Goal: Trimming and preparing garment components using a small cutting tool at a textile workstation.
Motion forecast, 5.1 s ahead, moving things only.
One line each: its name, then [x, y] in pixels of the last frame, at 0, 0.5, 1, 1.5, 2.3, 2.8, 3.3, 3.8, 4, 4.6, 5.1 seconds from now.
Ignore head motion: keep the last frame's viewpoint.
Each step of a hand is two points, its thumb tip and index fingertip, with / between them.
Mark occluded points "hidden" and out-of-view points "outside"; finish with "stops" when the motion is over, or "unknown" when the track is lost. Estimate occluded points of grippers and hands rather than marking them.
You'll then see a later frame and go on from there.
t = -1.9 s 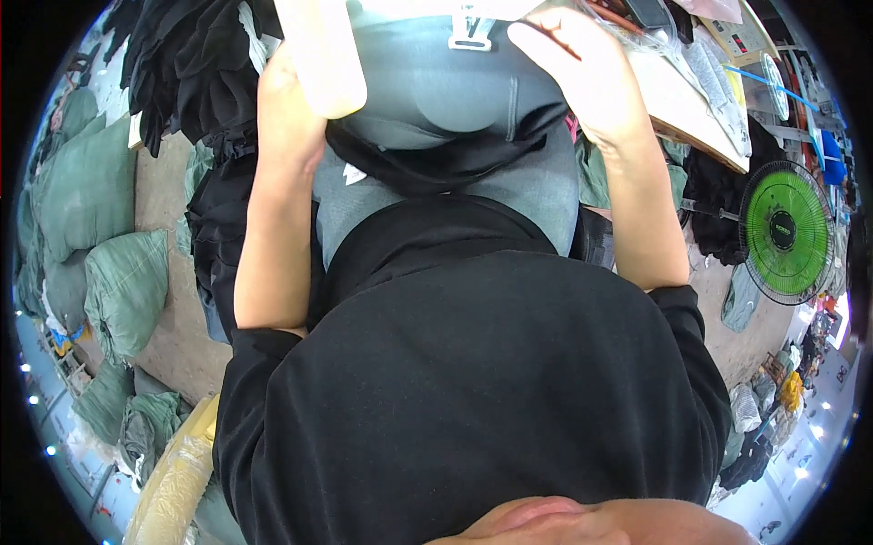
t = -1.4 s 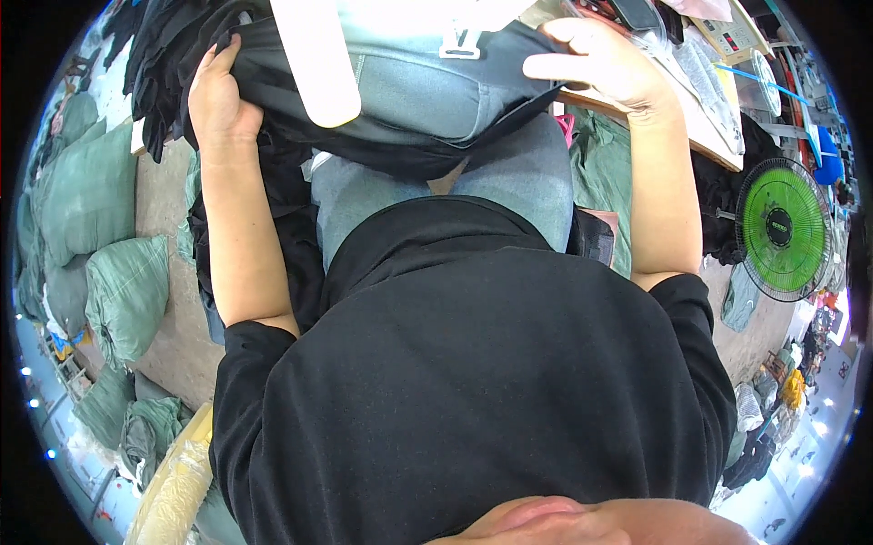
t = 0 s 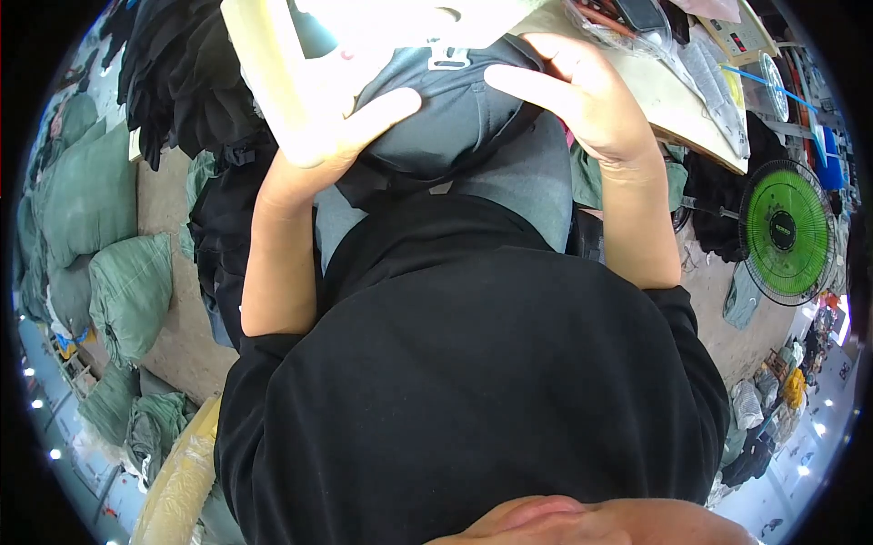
black fabric garment: [443, 116] [436, 128] [443, 133] [440, 134] [479, 211] [535, 142] [465, 128] [477, 132] [476, 134] [473, 136] [481, 129]
red thread snips: hidden hidden hidden hidden hidden hidden [395, 144] [396, 165] [397, 162] [394, 167] [390, 168]
left hand: [390, 96]/[384, 71] [385, 78]/[377, 52] [387, 89]/[379, 57] [392, 86]/[386, 60] [355, 47]/[354, 43] [350, 43]/[349, 39] [394, 160]/[406, 110] [439, 165]/[434, 96] [442, 162]/[437, 97] [440, 161]/[440, 102] [434, 158]/[433, 102]
right hand: [492, 85]/[489, 76] [480, 85]/[494, 75] [499, 126]/[484, 108] [502, 115]/[478, 99] [554, 261]/[538, 227] [623, 98]/[585, 83] [486, 93]/[475, 77] [484, 108]/[476, 87] [481, 114]/[476, 91] [477, 119]/[470, 97] [467, 120]/[458, 105]

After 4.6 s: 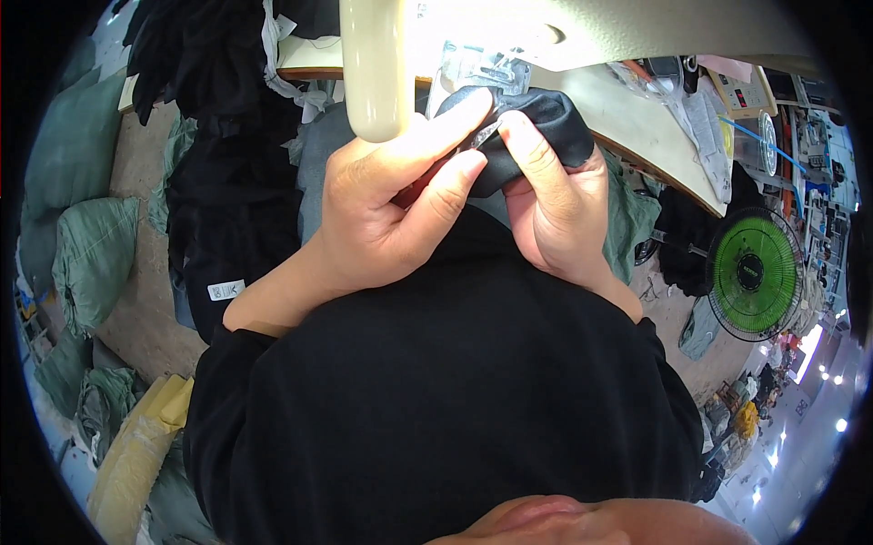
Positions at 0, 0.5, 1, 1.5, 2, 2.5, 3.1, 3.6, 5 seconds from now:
black fabric garment: [507, 147] [516, 141] [530, 140] [528, 142] [519, 138] [518, 144] [520, 142] [521, 143] [529, 138]
red thread snips: [447, 161] [442, 161] [433, 168] [430, 157] [421, 149] [440, 160] [443, 165] [459, 144] [436, 174]
left hand: [470, 164]/[486, 107] [465, 160]/[477, 105] [455, 163]/[461, 109] [463, 161]/[461, 118] [443, 160]/[443, 118] [443, 168]/[469, 107] [474, 171]/[482, 115] [462, 170]/[479, 120] [468, 168]/[476, 110]
right hand: [513, 131]/[512, 109] [500, 130]/[496, 114] [491, 138]/[488, 125] [490, 142]/[489, 125] [504, 129]/[501, 111] [518, 124]/[514, 105] [521, 129]/[514, 106] [516, 132]/[510, 109] [504, 132]/[498, 116]

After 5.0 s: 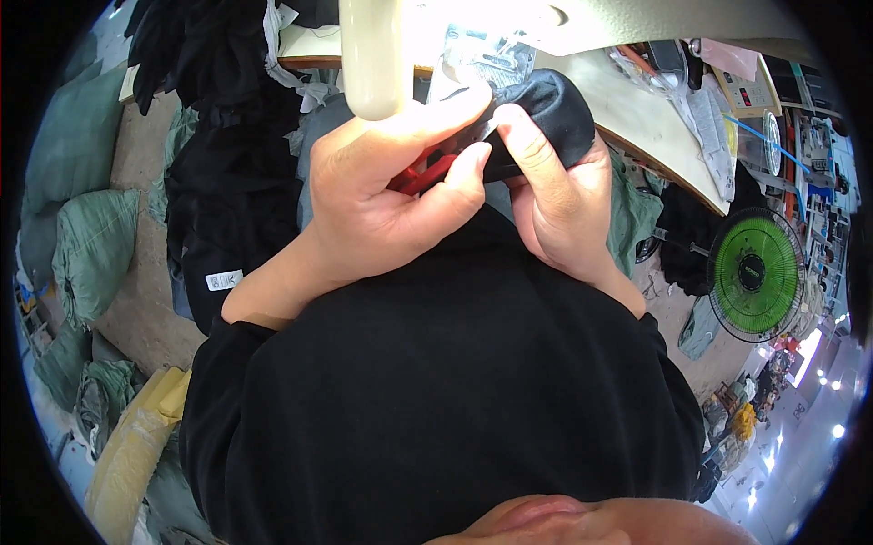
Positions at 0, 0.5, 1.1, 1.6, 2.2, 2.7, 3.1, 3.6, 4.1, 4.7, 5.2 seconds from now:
black fabric garment: [532, 125] [531, 129] [512, 135] [511, 176] [502, 145] [500, 146] [489, 150] [488, 154] [480, 153] [470, 151] [492, 155]
red thread snips: [436, 161] [443, 143] [449, 138] [353, 225] [433, 167] [432, 160] [450, 136] [423, 162] [404, 153] [382, 143] [430, 167]
left hand: [470, 155]/[479, 95] [453, 147]/[474, 101] [426, 147]/[460, 107] [424, 205]/[432, 165] [467, 174]/[479, 116] [466, 165]/[474, 115] [424, 156]/[462, 113] [438, 162]/[454, 97] [450, 144]/[463, 102] [422, 139]/[415, 86] [446, 163]/[466, 113]
right hand: [507, 119]/[500, 104] [508, 123]/[498, 102] [507, 150]/[504, 133] [575, 148]/[550, 120] [510, 155]/[505, 126] [505, 157]/[500, 133] [508, 155]/[500, 133] [511, 151]/[501, 129] [499, 149]/[484, 129] [515, 152]/[498, 132] [515, 152]/[503, 131]

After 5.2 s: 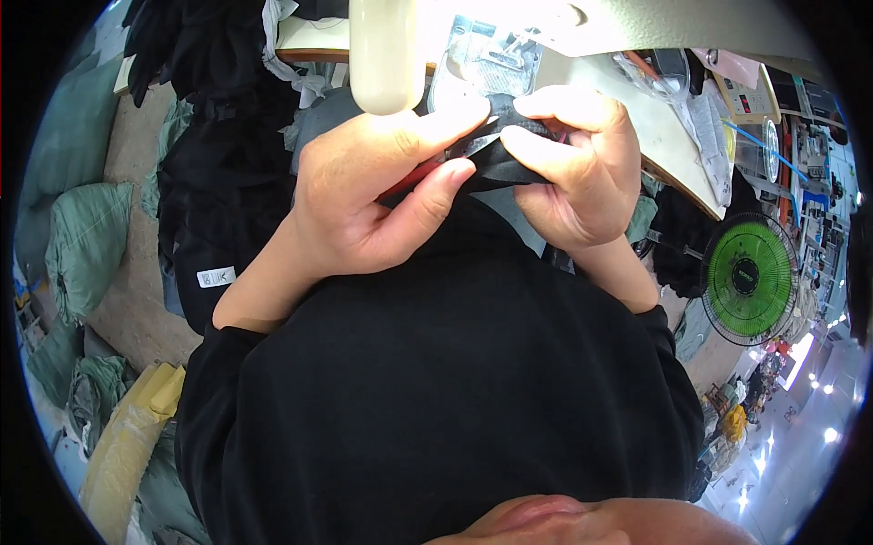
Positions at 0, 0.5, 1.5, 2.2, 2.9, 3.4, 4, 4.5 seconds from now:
black fabric garment: [494, 155] [492, 154] [496, 155] [492, 157] [485, 159] [462, 154] [451, 159] [475, 155]
red thread snips: [430, 166] [424, 165] [425, 166] [424, 168] [423, 166] [414, 116] hidden hidden
left hand: [447, 162]/[469, 111] [461, 164]/[477, 117] [464, 167]/[480, 120] [448, 158]/[471, 111] [451, 162]/[461, 117] [421, 144]/[426, 105] [375, 95]/[380, 59] [444, 152]/[465, 118]
right hand: [516, 153]/[506, 132] [512, 147]/[508, 130] [509, 152]/[513, 135] [505, 159]/[510, 137] [499, 163]/[499, 136] [499, 169]/[501, 144] [504, 168]/[497, 147] [509, 157]/[488, 143]

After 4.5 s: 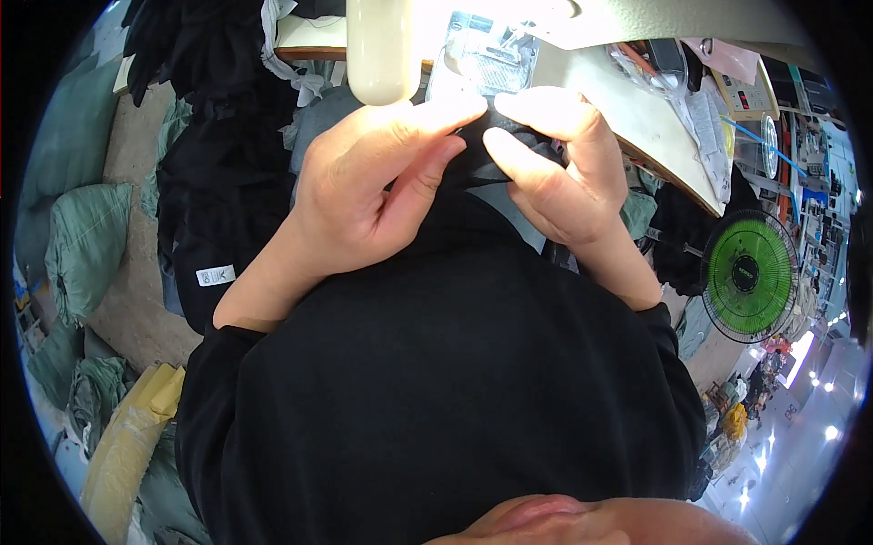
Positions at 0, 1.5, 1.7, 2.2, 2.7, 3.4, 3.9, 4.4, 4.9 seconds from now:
red thread snips: hidden [431, 116] [419, 132] [416, 143] [442, 126] [428, 157] [382, 125] [412, 161] [454, 123]
left hand: [444, 146]/[465, 113] [404, 122]/[430, 118] [399, 103]/[428, 120] [445, 153]/[463, 101] [437, 151]/[455, 106] [441, 153]/[461, 108] [422, 125]/[426, 89] [444, 160]/[466, 118] [437, 136]/[460, 122]
right hand: [509, 153]/[488, 137] [504, 140]/[497, 106] [498, 152]/[484, 109] [509, 162]/[487, 122] [498, 155]/[475, 134] [499, 166]/[485, 143] [504, 166]/[502, 139] [508, 164]/[500, 140] [503, 167]/[489, 138]

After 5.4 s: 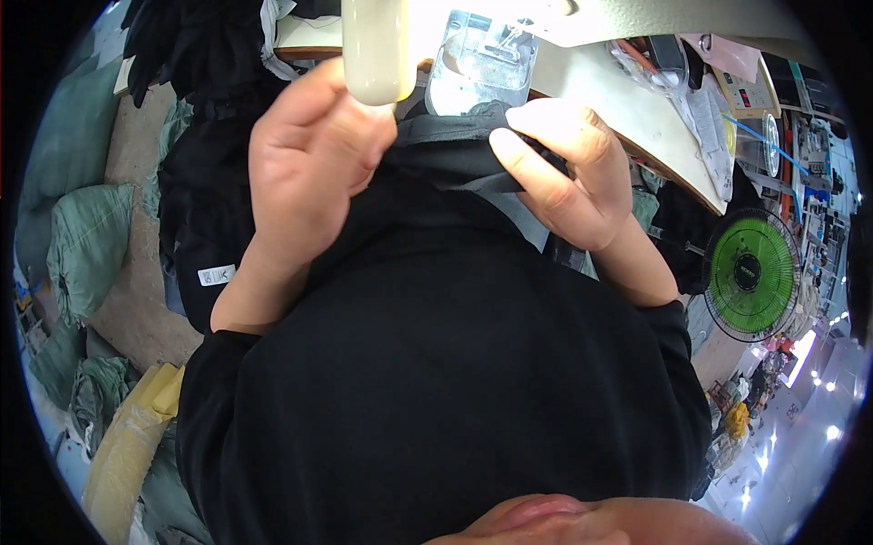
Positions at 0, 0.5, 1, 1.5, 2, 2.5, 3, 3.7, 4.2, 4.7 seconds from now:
black fabric garment: [453, 153] [488, 162] [485, 161] [482, 163] [481, 157] [485, 163] [473, 158] [461, 158] [496, 164] [507, 146]
red thread snips: [438, 145] [427, 168] [440, 153] [423, 162] [408, 151] [416, 168] [451, 126] [428, 159] [412, 183] hidden
left hand: [369, 102]/[405, 78] [457, 170]/[465, 116] [456, 166]/[469, 124] [442, 161]/[475, 120] [437, 155]/[454, 117] [453, 170]/[474, 130] [431, 149]/[459, 122] [394, 120]/[417, 85] [469, 170]/[501, 127] [362, 94]/[391, 59]
right hand: [508, 168]/[501, 137] [506, 168]/[504, 142] [502, 167]/[501, 147] [502, 162]/[501, 145] [507, 144]/[501, 125] [508, 155]/[503, 139] [504, 161]/[497, 144] [515, 158]/[513, 138] [515, 164]/[516, 141] [609, 139]/[599, 106]

